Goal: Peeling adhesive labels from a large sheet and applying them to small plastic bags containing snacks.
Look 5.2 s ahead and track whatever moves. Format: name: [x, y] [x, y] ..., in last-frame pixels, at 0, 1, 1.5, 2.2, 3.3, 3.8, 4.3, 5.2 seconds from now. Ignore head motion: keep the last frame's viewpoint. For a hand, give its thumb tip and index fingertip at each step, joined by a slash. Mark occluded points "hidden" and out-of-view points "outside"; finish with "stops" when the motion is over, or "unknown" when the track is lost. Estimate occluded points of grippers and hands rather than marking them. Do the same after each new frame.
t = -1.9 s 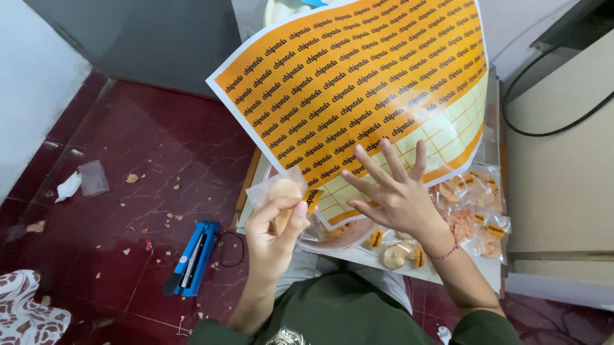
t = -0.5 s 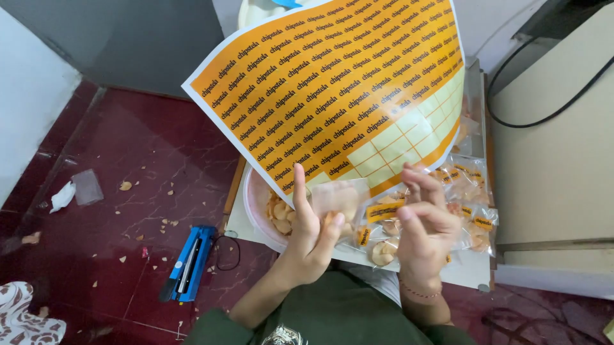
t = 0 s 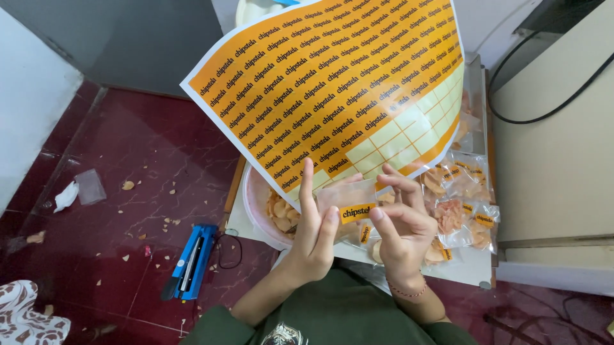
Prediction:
small clear bag of chips: [345, 207] [346, 210] [345, 211] [349, 211] [443, 273] [478, 199] [495, 219] [495, 219]
orange chipstela label: [357, 213] [350, 212] [349, 212] [352, 211] [445, 275] [486, 196] [497, 213] [497, 213]
left hand: [332, 208]/[310, 160] [320, 209]/[316, 163] [341, 217]/[324, 163] [344, 214]/[331, 168] [432, 273]/[451, 264] [424, 219]/[428, 195] [407, 229]/[413, 189] [414, 240]/[425, 194]
right hand: [374, 208]/[370, 213] [363, 208]/[362, 215] [360, 209]/[361, 215] [355, 209]/[371, 213] [464, 270]/[459, 272] [506, 200]/[495, 202] [432, 200]/[432, 198] [437, 135]/[439, 136]

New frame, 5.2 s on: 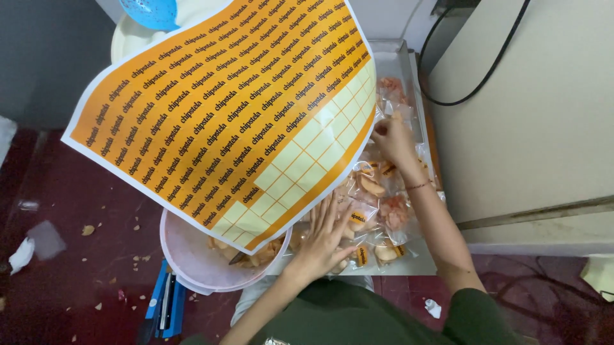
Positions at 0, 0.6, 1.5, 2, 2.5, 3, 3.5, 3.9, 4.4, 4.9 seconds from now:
small bag of reddish chips: [395, 213] [378, 178] [393, 211] stops
small clear bag of chips: hidden hidden hidden hidden hidden [390, 102] [365, 252] [334, 275] outside outside
small clear bag of chips: hidden hidden hidden hidden hidden hidden hidden [376, 278] outside outside
left hand: [355, 249]/[356, 201] [336, 220]/[325, 188] [323, 242]/[336, 232] [348, 247]/[364, 241] [390, 221]/[390, 184] [384, 238]/[394, 213] [377, 278]/[358, 228] [347, 286]/[351, 266] outside/[316, 341] outside/[266, 336]
right hand: [368, 133]/[371, 133] [397, 172]/[395, 172] [331, 214]/[334, 214] [413, 137]/[408, 138] [374, 118]/[390, 98] [399, 99]/[408, 94] [386, 269]/[385, 258] [369, 269]/[365, 256] [300, 290]/[303, 271] [282, 300]/[274, 259]

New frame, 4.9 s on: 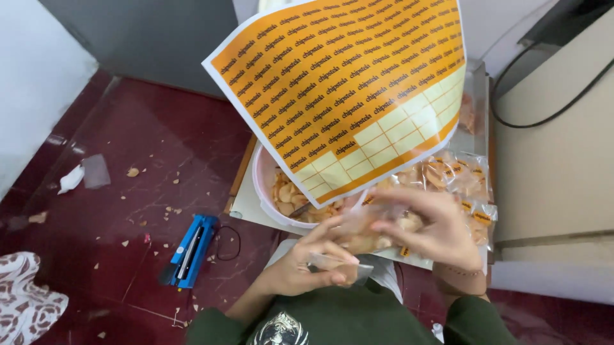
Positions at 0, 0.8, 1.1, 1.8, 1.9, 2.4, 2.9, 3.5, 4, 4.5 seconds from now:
small clear bag of chips: [341, 269] [374, 250] [373, 249] [360, 242] [359, 241] [368, 244] [372, 243] [370, 247] [381, 252] [379, 249]
small clear bag of chips: [363, 228] [466, 191] [467, 191] [478, 205] [478, 209] [479, 214] [489, 210] [495, 208] [495, 208] [493, 215]
left hand: [342, 277]/[352, 261] [381, 255]/[392, 246] [381, 255]/[392, 246] [368, 245]/[376, 243] [366, 245]/[374, 242] [374, 247]/[382, 241] [379, 247]/[389, 241] [377, 251]/[385, 247] [386, 257]/[394, 253] [386, 254]/[395, 250]
right hand: [380, 229]/[383, 191] [469, 176]/[478, 175] [474, 179]/[478, 178] [481, 186]/[490, 186] [476, 193]/[487, 194] [462, 212]/[481, 202] [481, 212]/[494, 204] [497, 126]/[506, 117] [450, 237]/[450, 220] [508, 217]/[506, 212]

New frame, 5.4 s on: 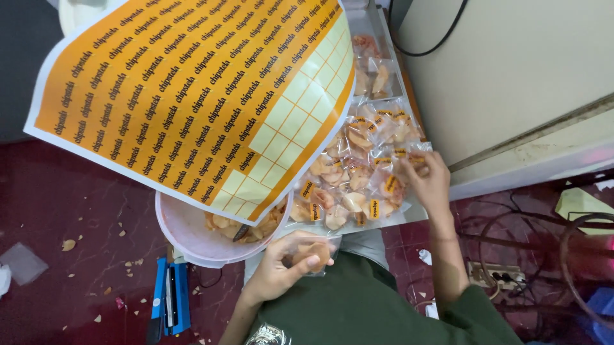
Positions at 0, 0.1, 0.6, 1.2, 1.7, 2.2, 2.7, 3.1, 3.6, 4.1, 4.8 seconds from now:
large orange label sheet: [200, 96] [200, 96] [200, 96] [200, 96] [200, 96] [201, 114] [206, 114] [209, 132] [212, 135] [205, 128] [196, 126]
small clear bag of chips: [313, 255] [311, 253] [321, 260] [316, 261] [224, 273] [201, 282] [201, 268] hidden hidden hidden hidden
small clear bag of chips: [390, 184] [389, 189] [388, 205] [388, 205] hidden hidden hidden hidden hidden hidden hidden
left hand: [319, 257]/[329, 245] [319, 258]/[329, 244] [325, 269]/[334, 252] [320, 268]/[329, 251] [217, 270]/[220, 248] [194, 273]/[206, 266] [159, 276]/[186, 222] [253, 247]/[244, 210] [263, 239]/[261, 205] [261, 233]/[246, 194] [251, 237]/[231, 204]
right hand: [401, 162]/[405, 155] [394, 179]/[400, 170] [398, 166]/[400, 168] [419, 160]/[420, 158] [379, 154]/[379, 148] [286, 159]/[279, 159] [302, 173]/[300, 168] [305, 226]/[284, 204] [272, 216]/[263, 197] [264, 207]/[265, 199] [254, 193]/[261, 195]

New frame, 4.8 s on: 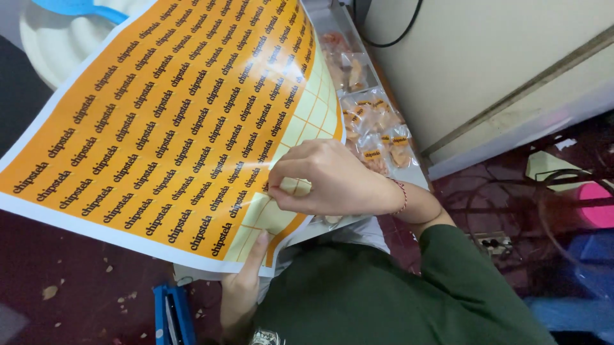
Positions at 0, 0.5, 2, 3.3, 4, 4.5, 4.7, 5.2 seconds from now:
large orange label sheet: [197, 134] [187, 135] [186, 132] [231, 146] [226, 148] stops
small clear bag of chips: hidden [259, 305] [237, 260] [263, 239] [234, 230] [235, 223] stops
orange chipstela label: hidden hidden [265, 160] [261, 206] [272, 192] [244, 218] [239, 219] [234, 216]
left hand: [266, 238]/[238, 209] [221, 270]/[242, 228] [216, 259]/[234, 227] [264, 226]/[273, 206] [217, 225]/[194, 190] [218, 230]/[161, 207] [213, 232]/[163, 207] [208, 233]/[167, 203]
right hand: [269, 190]/[275, 191] [274, 180]/[273, 184] [270, 173]/[274, 173] [275, 221]/[278, 219] [282, 184]/[284, 185] [256, 208]/[258, 212] [254, 207]/[255, 210] [251, 205]/[251, 208]

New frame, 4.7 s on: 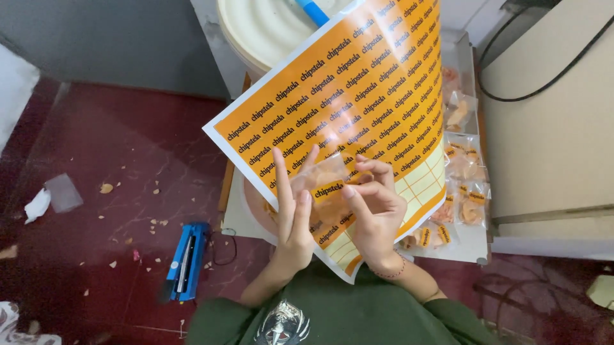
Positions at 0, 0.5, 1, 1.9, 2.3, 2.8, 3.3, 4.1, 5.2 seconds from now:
large orange label sheet: [345, 125] [345, 125] [345, 125] [345, 125] [345, 125] [345, 125] [348, 124] [271, 82] [299, 76]
small clear bag of chips: [323, 194] [323, 190] [320, 190] [322, 197] [330, 187] [322, 189] [322, 196] [457, 196] [448, 198]
orange chipstela label: [328, 191] [324, 186] [325, 186] [324, 192] [333, 180] [325, 183] [323, 186] [460, 186] [452, 190]
left hand: [303, 192]/[274, 152] [299, 191]/[277, 149] [316, 192]/[286, 150] [313, 198]/[290, 158] [258, 199]/[218, 170] [313, 191]/[280, 156] [283, 170]/[242, 149] [181, 126]/[164, 131] [194, 145]/[164, 142]
right hand: [344, 187]/[344, 190] [340, 184]/[340, 187] [340, 184]/[340, 188] [335, 180]/[355, 149] [348, 164]/[353, 144] [339, 167]/[347, 148] [344, 171]/[347, 150] [478, 183]/[486, 179] [480, 115]/[468, 84]

